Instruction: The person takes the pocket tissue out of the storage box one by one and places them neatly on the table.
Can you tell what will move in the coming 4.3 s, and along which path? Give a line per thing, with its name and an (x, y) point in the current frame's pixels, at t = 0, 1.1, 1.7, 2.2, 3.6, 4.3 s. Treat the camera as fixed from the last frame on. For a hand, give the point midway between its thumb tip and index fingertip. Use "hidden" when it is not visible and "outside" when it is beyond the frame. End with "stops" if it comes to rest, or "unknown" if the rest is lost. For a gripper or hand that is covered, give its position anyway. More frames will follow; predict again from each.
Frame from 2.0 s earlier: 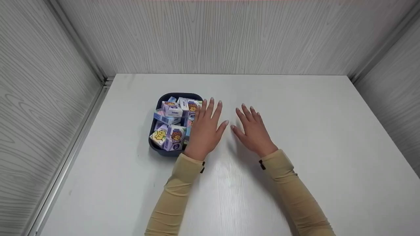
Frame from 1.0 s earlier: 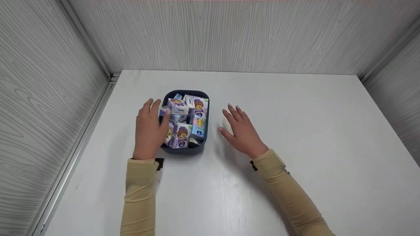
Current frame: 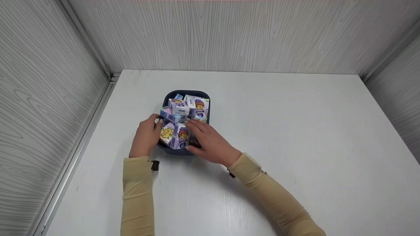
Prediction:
purple cartoon tissue pack: (182, 136) (189, 140) (219, 129) (239, 130) (234, 137) (229, 118)
right hand: (183, 132) (189, 138) (219, 129) (238, 128) (231, 137) (226, 117)

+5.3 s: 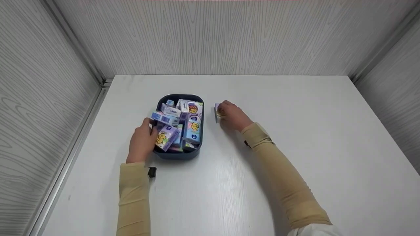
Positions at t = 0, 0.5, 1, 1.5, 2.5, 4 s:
right hand: (217, 111) (217, 110) (217, 110) (215, 112) (186, 126) (181, 131)

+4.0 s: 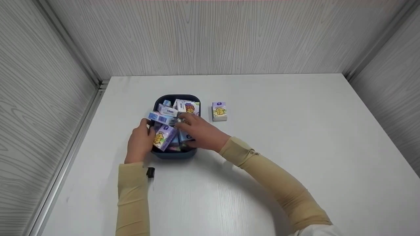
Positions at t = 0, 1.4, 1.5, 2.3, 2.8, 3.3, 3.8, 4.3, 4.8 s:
blue cartoon tissue pack: (188, 130) (219, 115) (221, 114) (238, 117) (239, 121) (240, 121) (238, 115) (235, 110) (232, 110)
right hand: (178, 131) (211, 114) (214, 114) (231, 117) (233, 120) (236, 121) (237, 116) (231, 110) (227, 110)

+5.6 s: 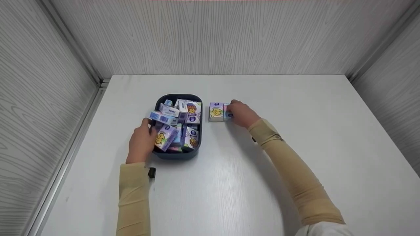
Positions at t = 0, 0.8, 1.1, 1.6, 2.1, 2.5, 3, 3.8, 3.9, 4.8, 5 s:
white and purple cartoon tissue pack: (191, 138) (191, 138) (191, 138) (191, 138) (191, 138) (188, 138) (187, 137) (186, 134) (186, 132) (209, 121) (216, 118)
right hand: (225, 110) (225, 110) (222, 111) (203, 113) (185, 128) (184, 138) (180, 136) (175, 131) (177, 129) (201, 118) (208, 115)

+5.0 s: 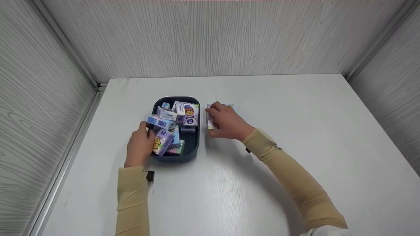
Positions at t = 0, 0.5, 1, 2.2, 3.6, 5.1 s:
white and purple cartoon tissue pack: (213, 120) (229, 117) (248, 121) (244, 116) (237, 114) (237, 113)
right hand: (205, 117) (223, 113) (241, 113) (241, 114) (235, 114) (188, 112)

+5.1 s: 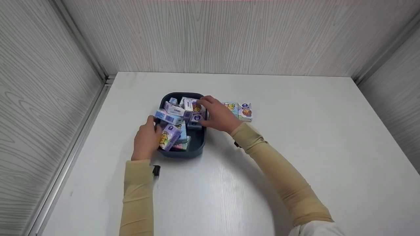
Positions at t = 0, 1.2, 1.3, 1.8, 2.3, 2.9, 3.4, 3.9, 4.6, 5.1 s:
lilac cartoon tissue pack: (198, 111) (199, 107) (203, 105) (221, 103) (248, 104) (269, 114) (263, 112) (260, 112) stops
right hand: (195, 109) (195, 104) (198, 102) (216, 101) (243, 100) (264, 109) (259, 109) (255, 109) stops

